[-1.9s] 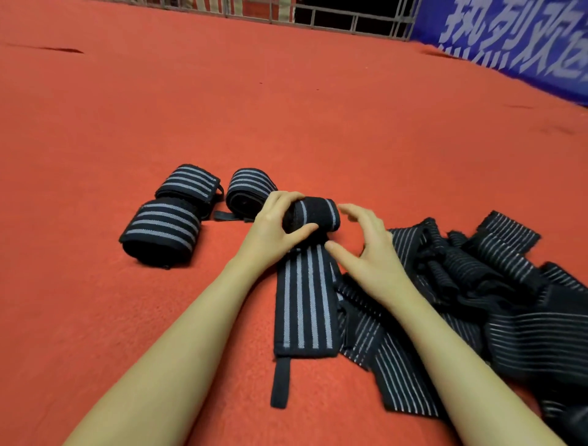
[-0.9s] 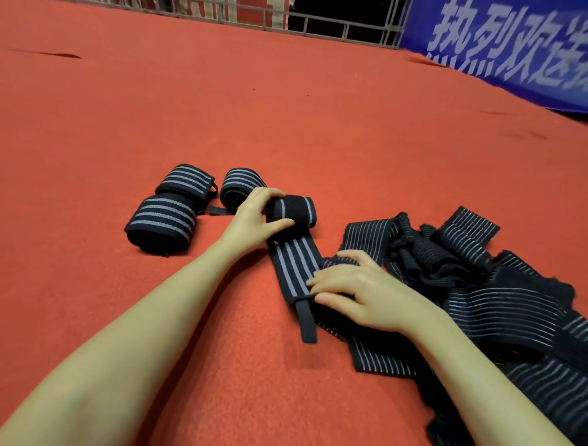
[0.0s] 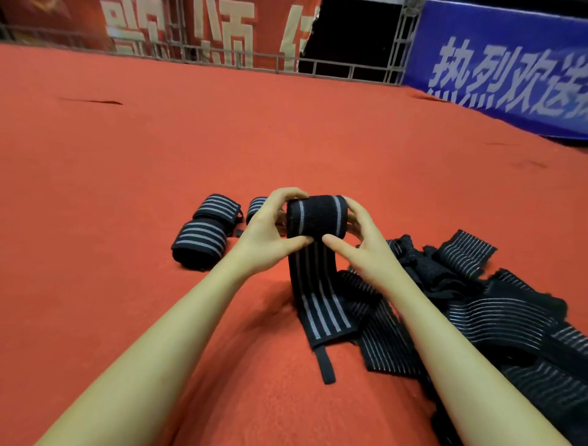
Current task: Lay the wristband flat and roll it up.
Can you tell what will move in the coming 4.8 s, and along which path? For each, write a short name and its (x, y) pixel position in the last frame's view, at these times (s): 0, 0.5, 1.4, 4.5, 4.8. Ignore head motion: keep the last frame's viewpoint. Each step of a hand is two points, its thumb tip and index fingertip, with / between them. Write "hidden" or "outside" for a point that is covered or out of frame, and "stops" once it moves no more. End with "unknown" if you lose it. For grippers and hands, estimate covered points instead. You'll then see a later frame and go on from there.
black wrist wrap with wide grey stripes: (317, 230) (319, 212) (275, 317) (244, 230) (244, 247)
left hand: (311, 238)/(306, 197) (301, 213)/(295, 137) (264, 294)/(258, 213) (245, 254)/(240, 239) (282, 283)/(279, 265)
right hand: (322, 238)/(335, 198) (329, 207)/(345, 147) (309, 299)/(317, 207) (268, 255)/(267, 229) (316, 289)/(317, 279)

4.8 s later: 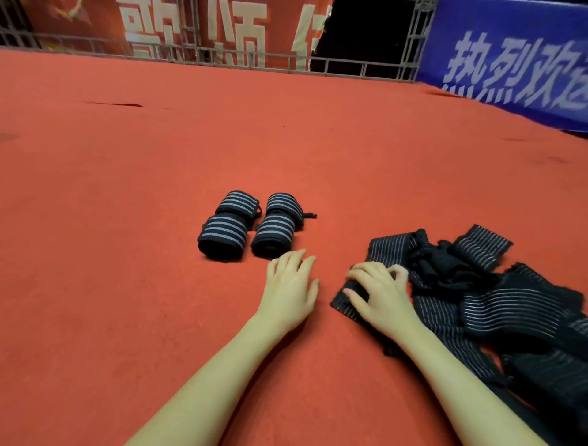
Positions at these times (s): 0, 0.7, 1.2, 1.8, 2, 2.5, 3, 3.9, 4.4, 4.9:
black wristband with thin stripes: (386, 257) (391, 282) (392, 279) (397, 281) (397, 273) (382, 248) (408, 206) (271, 309) (280, 310) (251, 317)
left hand: (315, 282)/(310, 266) (357, 320)/(357, 313) (359, 311)/(355, 309) (370, 295)/(368, 298) (380, 265)/(375, 268) (364, 212)/(364, 204) (375, 73)/(379, 66) (221, 309)/(201, 277) (203, 326)/(184, 296) (328, 332)/(321, 303)
right hand: (346, 289)/(346, 280) (375, 328)/(375, 329) (379, 322)/(377, 327) (393, 308)/(386, 315) (401, 280)/(400, 280) (398, 272)/(395, 266) (457, 183)/(446, 174) (284, 321)/(279, 285) (254, 334)/(251, 305) (372, 321)/(370, 298)

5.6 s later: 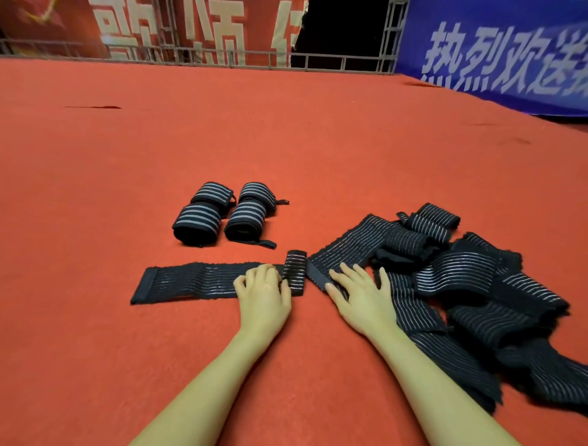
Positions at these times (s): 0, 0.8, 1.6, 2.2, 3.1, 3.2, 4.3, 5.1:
black wristband with thin stripes: (221, 280) (231, 286) (211, 290) (217, 284) (162, 264) (159, 258) (196, 268) (196, 280)
black wristband with thin stripes: (352, 246) (360, 236) (293, 251) (198, 280) (66, 287) (49, 280) (109, 285) (114, 298)
left hand: (284, 282)/(279, 287) (294, 281)/(300, 271) (290, 230)/(289, 221) (175, 272)/(174, 272) (153, 236)/(144, 227) (151, 229)/(144, 219) (183, 217)/(184, 222) (182, 217)/(181, 222)
right hand: (327, 281)/(330, 266) (359, 245)/(361, 240) (306, 233)/(307, 217) (207, 247)/(202, 246) (172, 236)/(163, 235) (171, 223)/(164, 222) (227, 219)/(218, 209) (210, 235)/(208, 238)

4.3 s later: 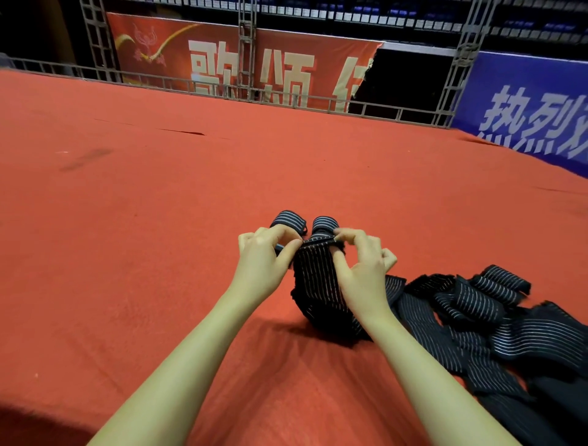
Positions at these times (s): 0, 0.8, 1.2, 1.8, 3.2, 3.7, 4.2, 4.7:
black wristband with thin stripes: (314, 285) (312, 295) (309, 295) (314, 291) (352, 235) (335, 207) (390, 209) (386, 226)
black wristband with thin stripes: (321, 287) (319, 299) (316, 296) (319, 293) (352, 239) (361, 211) (375, 213) (374, 230)
left hand: (302, 240)/(305, 244) (298, 239)/(301, 244) (303, 243)/(306, 247) (315, 253)/(314, 250) (341, 130)/(343, 126) (355, 75)/(359, 69) (377, 59)/(384, 47) (378, 96)/(386, 85)
right hand: (333, 247)/(330, 237) (320, 259)/(317, 260) (320, 253)/(319, 254) (322, 250)/(319, 249) (374, 189)/(386, 184) (396, 140)/(390, 141) (428, 80)/(443, 62) (432, 105)/(429, 87)

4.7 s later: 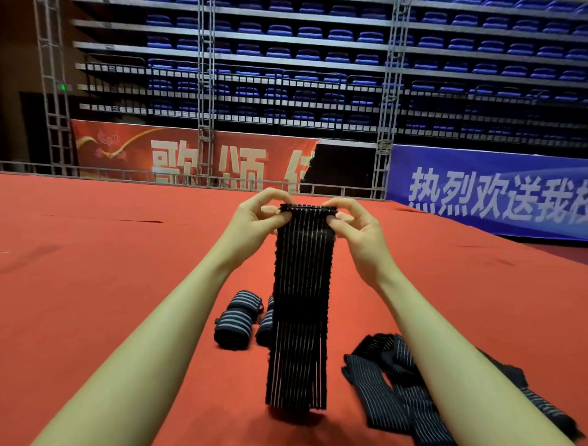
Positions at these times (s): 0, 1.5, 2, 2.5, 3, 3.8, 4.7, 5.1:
black wristband with thin stripes: (301, 305) (293, 335) (293, 342) (298, 334) (303, 334) (306, 336) (302, 335) (298, 345)
black wristband with thin stripes: (300, 308) (293, 337) (293, 344) (298, 336) (303, 336) (306, 337) (302, 337) (298, 347)
left hand: (290, 214)/(294, 208) (280, 312)/(283, 300) (277, 324)/(282, 315) (287, 317)/(288, 311) (288, 320)/(295, 310) (294, 319)/(297, 311) (289, 330)/(295, 315) (289, 339)/(288, 333)
right hand: (325, 217)/(320, 208) (303, 317)/(303, 301) (311, 324)/(307, 311) (313, 320)/(311, 304) (321, 325)/(319, 311) (322, 321)/(319, 311) (319, 325)/(314, 311) (320, 339)/(311, 315)

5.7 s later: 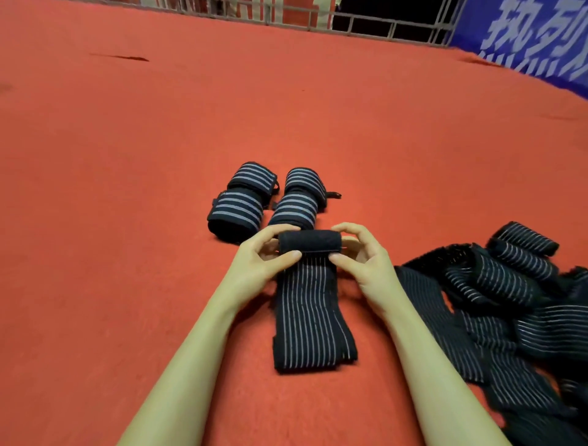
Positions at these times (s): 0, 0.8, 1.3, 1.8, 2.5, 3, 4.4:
black wristband with thin stripes: (310, 257) (309, 251) (307, 250) (305, 248) (307, 253) (301, 259) (206, 271)
black wristband with thin stripes: (310, 259) (309, 253) (307, 252) (305, 249) (307, 255) (301, 261) (207, 273)
left hand: (300, 256)/(299, 231) (297, 258)/(296, 233) (295, 260)/(300, 239) (296, 261)/(290, 236) (298, 265)/(298, 244) (300, 274)/(299, 250) (221, 297)/(216, 267)
right hand: (330, 259)/(329, 231) (321, 259)/(330, 232) (325, 253)/(323, 237) (328, 259)/(327, 233) (327, 259)/(324, 246) (320, 270)/(316, 244) (247, 291)/(239, 264)

